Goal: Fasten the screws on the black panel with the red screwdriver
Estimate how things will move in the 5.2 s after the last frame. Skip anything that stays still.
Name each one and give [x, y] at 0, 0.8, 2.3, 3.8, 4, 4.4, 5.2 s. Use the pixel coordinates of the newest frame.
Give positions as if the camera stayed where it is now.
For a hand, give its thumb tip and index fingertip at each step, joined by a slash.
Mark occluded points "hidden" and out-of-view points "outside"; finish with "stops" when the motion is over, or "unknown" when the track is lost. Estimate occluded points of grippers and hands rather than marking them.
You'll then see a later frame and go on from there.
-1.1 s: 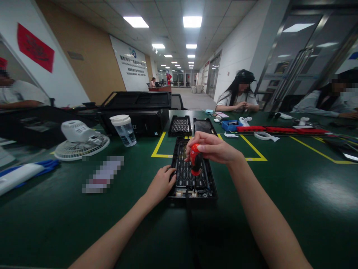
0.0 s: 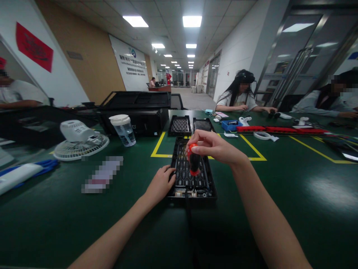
red and black screwdriver: [194, 162] [194, 162] [196, 159] [223, 139] [225, 139] stops
right hand: [193, 150]/[194, 147] [189, 153]/[196, 149] [189, 145]/[202, 144] [218, 119]/[224, 122] [218, 119]/[226, 122] [220, 119]/[228, 122] [226, 116]/[232, 122]

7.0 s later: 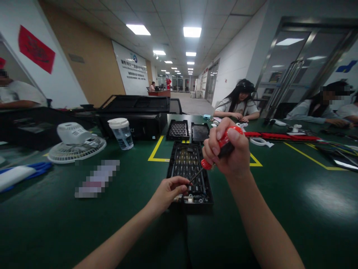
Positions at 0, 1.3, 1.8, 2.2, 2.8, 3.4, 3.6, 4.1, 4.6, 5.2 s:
red and black screwdriver: [218, 152] [178, 160] [175, 160] stops
left hand: [189, 187]/[190, 184] [169, 180]/[170, 171] [166, 179]/[168, 172] [166, 179]/[168, 173] [167, 179]/[168, 173] [166, 179]/[167, 174] [166, 179]/[167, 173] [168, 184]/[169, 183] [170, 193]/[171, 194] [170, 193]/[171, 195]
right hand: [228, 129]/[225, 139] [184, 142]/[178, 144] [180, 144]/[176, 145] [178, 145]/[174, 147] [178, 145]/[173, 147] [178, 145]/[174, 147] [179, 145]/[174, 147] [180, 144]/[177, 146] [180, 144]/[176, 146] [178, 146]/[174, 148]

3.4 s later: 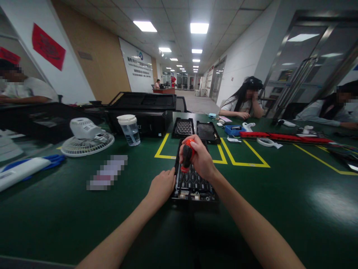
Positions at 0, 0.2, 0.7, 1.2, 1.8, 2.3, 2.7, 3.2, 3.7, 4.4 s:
left hand: [175, 176]/[176, 171] [175, 176]/[176, 170] [177, 181]/[178, 179] [180, 189]/[180, 191] [179, 190]/[181, 191] [174, 175]/[175, 172] [176, 177]/[175, 178] stops
right hand: [191, 142]/[187, 144] [192, 142]/[188, 144] [193, 142]/[190, 143] [193, 142]/[189, 143] [192, 143]/[187, 145] [189, 148]/[177, 148] [187, 149]/[175, 149] [189, 148]/[176, 149] stops

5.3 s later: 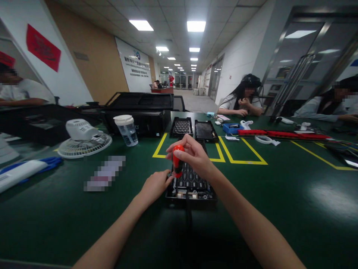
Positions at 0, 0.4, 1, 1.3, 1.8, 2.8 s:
right hand: [176, 153]/[181, 151] [173, 153]/[182, 147] [182, 145]/[170, 146] [182, 145]/[174, 146] [180, 149]/[174, 148] [179, 149]/[183, 149]

